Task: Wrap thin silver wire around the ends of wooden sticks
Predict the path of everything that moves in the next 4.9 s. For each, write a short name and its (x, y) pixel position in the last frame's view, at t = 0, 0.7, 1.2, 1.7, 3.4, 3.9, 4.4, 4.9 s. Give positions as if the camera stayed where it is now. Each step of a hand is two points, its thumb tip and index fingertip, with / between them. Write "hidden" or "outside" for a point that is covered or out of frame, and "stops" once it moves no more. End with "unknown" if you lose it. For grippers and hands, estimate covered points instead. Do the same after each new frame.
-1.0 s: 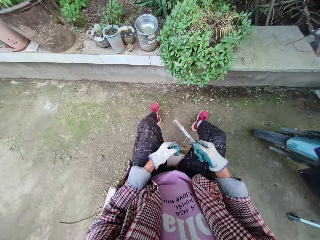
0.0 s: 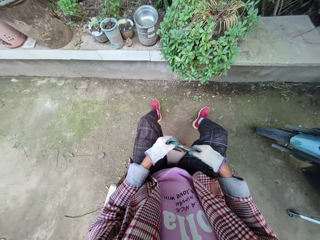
wooden stick wrapped with wire: (184, 149) (195, 131) (198, 129) (186, 140) (191, 129) stops
thin silver wire: (181, 146) (188, 137) (190, 138) (183, 143) (185, 136) stops
left hand: (174, 144)/(176, 144) (182, 148)/(185, 145) (181, 148)/(182, 149) (177, 146)/(176, 148) (176, 142)/(176, 143) (177, 143)/(175, 142) (176, 143)/(173, 143) (176, 142)/(172, 145)
right hand: (192, 153)/(193, 156) (199, 140)/(196, 144) (203, 141)/(198, 145) (193, 148)/(195, 151) (197, 143)/(195, 147) (197, 144)/(194, 146) (196, 144)/(195, 149) (195, 144)/(193, 148)

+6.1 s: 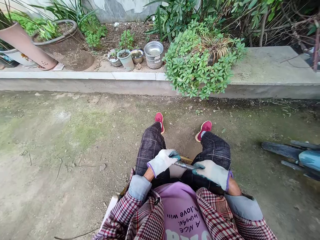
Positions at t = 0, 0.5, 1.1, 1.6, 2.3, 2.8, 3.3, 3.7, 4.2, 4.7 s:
wooden stick wrapped with wire: (186, 166) (191, 151) (186, 160) (191, 154) (191, 145) (180, 177) (189, 147) (182, 172) (186, 162) (187, 153)
thin silver wire: hidden (187, 156) (188, 157) (188, 158) (189, 151) (182, 168) (187, 152) (182, 166) (183, 161) (185, 157)
left hand: (178, 158)/(177, 161) (182, 159)/(181, 161) (176, 157)/(178, 160) (184, 160)/(184, 163) (183, 160)/(187, 161) (179, 159)/(179, 160) (185, 160)/(186, 161) (181, 161)/(180, 161) (180, 160)/(181, 162) (180, 160)/(182, 160)
right hand: (196, 173)/(199, 175) (200, 162)/(202, 169) (194, 168)/(197, 170) (199, 165)/(202, 170) (197, 158)/(199, 159) (196, 183)/(196, 183) (196, 157)/(197, 160) (196, 178)/(195, 179) (193, 167)/(192, 169) (195, 161)/(195, 162)

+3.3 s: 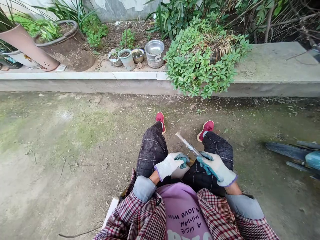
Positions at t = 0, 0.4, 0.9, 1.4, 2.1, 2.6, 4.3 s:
wooden stick wrapped with wire: (190, 147) (183, 173) (188, 163) (189, 154) (190, 169) (181, 173) hidden
thin silver wire: (189, 153) (183, 167) (185, 162) (186, 157) (186, 164) (180, 165) (187, 157)
left hand: (186, 161)/(187, 162) (182, 162)/(181, 162) (181, 161)/(182, 163) (182, 161)/(183, 160) (180, 158)/(179, 160) (178, 157)/(179, 159) (183, 161)/(186, 161)
right hand: (198, 158)/(199, 161) (198, 180)/(196, 181) (195, 168)/(194, 170) (196, 162)/(196, 163) (201, 177)/(199, 177) (195, 179)/(195, 180) unknown

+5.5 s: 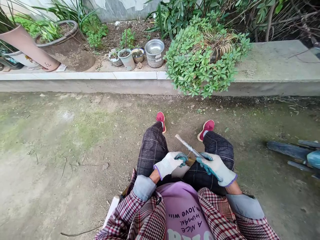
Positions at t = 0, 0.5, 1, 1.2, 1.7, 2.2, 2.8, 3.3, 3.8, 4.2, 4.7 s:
wooden stick wrapped with wire: (190, 148) (192, 157) (186, 162) (187, 161) (188, 156) (189, 149) (192, 149) (190, 150) (188, 151) (184, 156) (182, 155)
thin silver wire: (189, 154) (188, 157) hidden hidden hidden (187, 155) (188, 155) (181, 165) (186, 156) (183, 157) (181, 156)
left hand: (183, 162)/(186, 161) (182, 159)/(182, 160) (180, 157)/(181, 160) (181, 158)/(181, 160) (180, 158)/(181, 159) (182, 161)/(184, 162) (187, 160)/(185, 162) (179, 158)/(179, 159) (182, 159)/(181, 161) (184, 160)/(184, 158) (184, 160)/(179, 161)
right hand: (197, 158)/(199, 161) (202, 170)/(200, 170) (194, 168)/(192, 168) (195, 167)/(193, 168) unknown

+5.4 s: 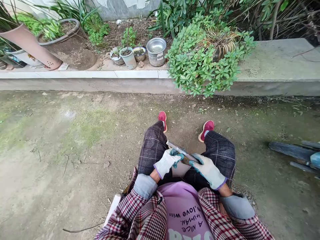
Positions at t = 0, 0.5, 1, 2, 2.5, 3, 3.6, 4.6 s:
wooden stick wrapped with wire: (182, 152) (181, 155) (182, 154) (191, 146) (187, 170) (189, 168) (201, 144) (191, 150)
thin silver wire: (180, 152) (180, 153) (180, 152) (187, 150) (185, 167) (188, 159) (192, 150) (188, 154)
left hand: (184, 156)/(178, 158) (187, 156)/(181, 157) (186, 155)/(179, 158) (186, 155)/(186, 156) (188, 170)/(185, 168) (185, 165)/(181, 164) (186, 159)/(186, 159) (185, 160)/(186, 160)
right hand: (191, 162)/(189, 157) (188, 164)/(188, 164) (189, 163)/(187, 159) (194, 156)/(194, 158) (198, 179)/(196, 180) (199, 173)/(198, 174) (203, 157)/(202, 157) (197, 160)/(200, 163)

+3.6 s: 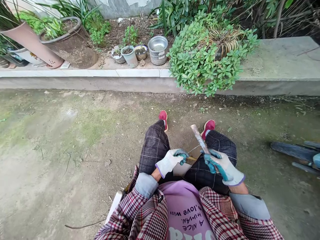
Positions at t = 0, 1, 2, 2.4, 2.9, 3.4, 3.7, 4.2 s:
wooden stick wrapped with wire: (202, 143) (193, 149) (187, 164) (189, 162) (195, 148) stops
thin silver wire: (194, 149) (189, 153) (184, 160) (187, 157) (190, 154) (187, 160) (192, 152) (191, 151)
left hand: (187, 158)/(187, 158) (186, 159)/(188, 160) (183, 154)/(180, 157) (183, 156)/(183, 158) (187, 159)/(186, 160) (184, 159)/(181, 162) (188, 158)/(188, 159) (186, 160)/(187, 162)
right hand: (205, 156)/(203, 156) (199, 159)/(201, 163) (197, 172)/(195, 172) (197, 170)/(193, 167) (200, 159)/(202, 160) unknown

